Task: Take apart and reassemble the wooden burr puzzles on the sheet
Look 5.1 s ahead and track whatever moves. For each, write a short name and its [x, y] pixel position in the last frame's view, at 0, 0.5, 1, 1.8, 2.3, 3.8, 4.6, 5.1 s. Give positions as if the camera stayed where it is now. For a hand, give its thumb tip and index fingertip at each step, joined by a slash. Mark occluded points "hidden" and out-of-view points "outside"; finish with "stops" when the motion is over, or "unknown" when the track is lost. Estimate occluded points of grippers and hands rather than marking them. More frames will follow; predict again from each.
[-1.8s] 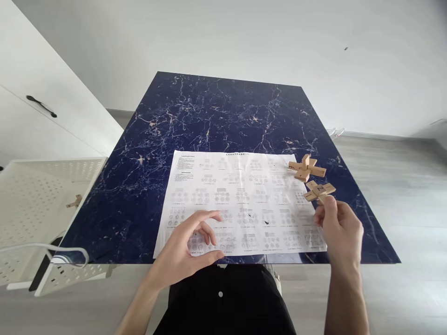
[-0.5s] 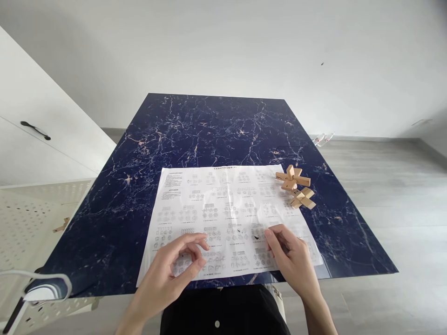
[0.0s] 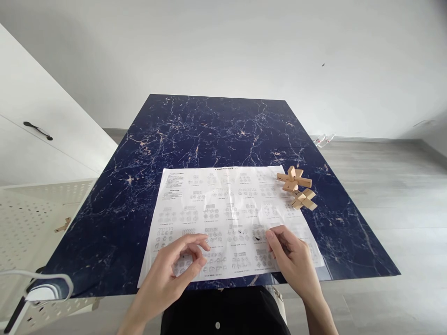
flat wooden piece with closed slot: [291, 178] [291, 178] [291, 178] [291, 178] [291, 178] [236, 201] [211, 236] [218, 239]
flat wooden piece with C-shaped slot: [291, 184] [291, 184] [291, 184] [291, 184] [291, 184] [237, 209] [210, 236] [212, 240]
flat wooden piece with keyhole notch: [298, 181] [298, 181] [298, 181] [298, 181] [298, 181] [232, 210] [204, 242] [209, 245]
left hand: [204, 257]/[209, 243] [204, 257]/[208, 243] [206, 255]/[209, 241] [205, 256]/[209, 242] [204, 256]/[208, 242] [202, 253]/[204, 234] [202, 254]/[211, 243] [204, 256]/[213, 242]
right hand: [268, 232]/[268, 247] [268, 232]/[268, 247] [268, 233]/[269, 246] [269, 225]/[273, 199] [266, 201]/[288, 179] [241, 238]/[241, 222] [217, 257]/[211, 258] [225, 263]/[218, 262]

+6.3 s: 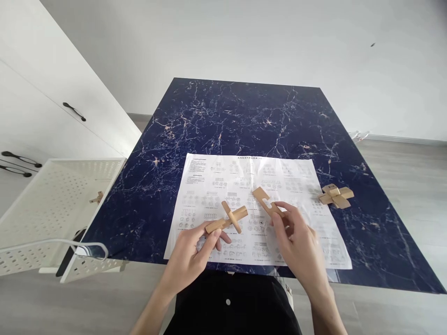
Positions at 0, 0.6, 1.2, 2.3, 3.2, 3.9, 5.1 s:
flat wooden piece with closed slot: [232, 217] [242, 226] [312, 205] [273, 203] [249, 208] [196, 170] [197, 168]
flat wooden piece with C-shaped slot: [265, 202] [266, 206] [266, 206] [266, 206] [242, 214] [188, 177] [187, 173]
flat wooden piece with keyhole notch: [226, 221] [230, 237] [213, 223] [223, 210] hidden hidden [177, 178]
notched wooden block marked 1: [332, 197] [332, 197] [332, 197] [332, 197] [332, 197] [332, 197] [319, 199]
notched wooden block marked 2: [332, 191] [332, 191] [332, 191] [332, 191] [332, 191] [332, 191] [320, 192]
notched wooden block marked 3: [340, 200] [340, 200] [340, 200] [340, 200] [340, 200] [340, 200] [328, 197]
left hand: [220, 232]/[229, 240] [225, 244]/[237, 250] [210, 233]/[220, 237] [223, 227]/[209, 233] [256, 225]/[251, 193] [202, 180]/[192, 157] [210, 231]/[213, 228]
right hand: [273, 213]/[273, 207] [234, 239]/[233, 230] [292, 213]/[288, 212] [274, 205]/[270, 195] [272, 226]/[263, 215] [273, 230]/[264, 221] [330, 204]/[331, 201]

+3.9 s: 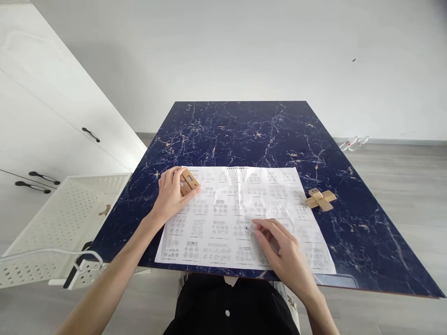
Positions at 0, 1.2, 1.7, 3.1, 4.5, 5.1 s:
notched wooden block marked 1: [317, 201] [304, 203] [231, 242] [215, 250] [210, 237] [217, 249]
notched wooden block marked 2: [317, 195] [304, 197] [232, 225] [217, 233] [246, 234] [247, 216]
notched wooden block marked 3: [324, 204] [311, 201] [234, 232] [224, 242] [223, 235] [216, 236]
left hand: [198, 190]/[188, 170] [203, 236]/[206, 233] [234, 261]/[226, 217] [217, 259]/[226, 231] [209, 231]/[230, 239] [224, 261]/[218, 228]
right hand: [259, 233]/[252, 226] [312, 208]/[316, 205] [241, 237]/[237, 233] [235, 246]/[225, 238] [235, 249]/[247, 204] [230, 243]/[226, 228]

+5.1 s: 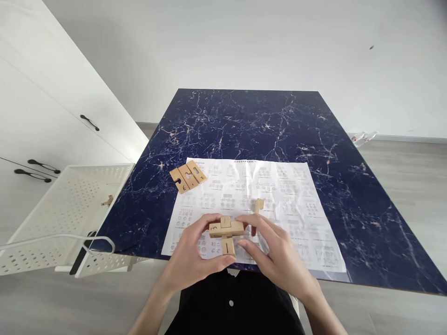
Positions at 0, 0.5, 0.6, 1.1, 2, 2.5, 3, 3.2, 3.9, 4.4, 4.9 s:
notched wooden block marked 1: [228, 242] [235, 232] [237, 227] [245, 213] [219, 218] [164, 213] [166, 212] stops
notched wooden block marked 2: [258, 207] [258, 207] [258, 207] [258, 207] [225, 213] [170, 207] stops
notched wooden block marked 3: [227, 229] [270, 217] [281, 215] [266, 210] [230, 209] [177, 203] stops
left hand: [235, 255]/[227, 221] [242, 248]/[232, 217] [244, 243]/[235, 212] [249, 229]/[245, 193] [236, 224]/[227, 199] [185, 208]/[170, 195] [191, 218]/[182, 205] [215, 231]/[214, 233] [215, 226]/[213, 233] stops
right hand: [242, 237]/[237, 222] [285, 213]/[276, 214] [291, 207]/[282, 210] [270, 205]/[263, 199] [272, 219]/[265, 215] [271, 220]/[265, 217] stops

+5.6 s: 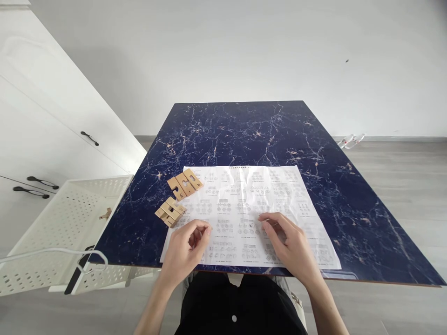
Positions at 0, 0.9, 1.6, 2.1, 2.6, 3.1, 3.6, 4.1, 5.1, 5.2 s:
flat wooden piece with closed slot: [193, 180] [193, 180] [193, 180] [193, 180] [197, 178] [202, 179] [223, 190] [243, 205] stops
flat wooden piece with C-shaped slot: [184, 183] [184, 183] [184, 183] [184, 183] [189, 181] [195, 180] [216, 190] [236, 205] stops
flat wooden piece with keyhole notch: [176, 188] [176, 188] [176, 188] [176, 188] [181, 184] [187, 182] [207, 191] [226, 208] [217, 206] [219, 206]
left hand: [212, 230]/[211, 239] [212, 231]/[211, 239] [201, 214]/[200, 216] [188, 196]/[172, 174] [198, 193]/[187, 170] [207, 191]/[197, 167] [227, 205]/[219, 178] [249, 221]/[238, 190] [226, 218]/[217, 205] [223, 217]/[216, 209]
right hand: [265, 223]/[258, 222] [265, 223]/[259, 222] [264, 224]/[259, 222] [265, 224]/[259, 222] [266, 223]/[259, 222] [266, 223]/[259, 223] [266, 222]/[259, 223] [266, 223]/[260, 222] [242, 209]/[250, 217] [242, 209]/[251, 220]

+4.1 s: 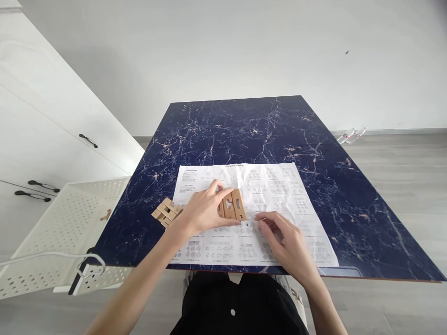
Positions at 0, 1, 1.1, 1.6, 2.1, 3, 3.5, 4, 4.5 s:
flat wooden piece with closed slot: [239, 205] [237, 204] [237, 204] [238, 203] [226, 218] [228, 215] [228, 213] [226, 212] [221, 210]
flat wooden piece with keyhole notch: [221, 208] [211, 207] [213, 207] [211, 208] [212, 227] [201, 208] [205, 210] [204, 207] [199, 206]
left hand: [245, 221]/[235, 190] [222, 219]/[214, 205] [220, 218]/[212, 210] [213, 217]/[208, 218] [222, 225]/[217, 213] [207, 204]/[216, 198] [215, 217]/[224, 209] [216, 215]/[221, 201] [212, 215]/[217, 194]
right hand: [262, 223]/[256, 222] [238, 209]/[247, 217] [238, 209]/[248, 219] [240, 208]/[249, 222] [230, 223]/[228, 231] [239, 217]/[236, 207] [239, 214]/[235, 209] [236, 213]/[234, 208] [229, 209]/[228, 203]

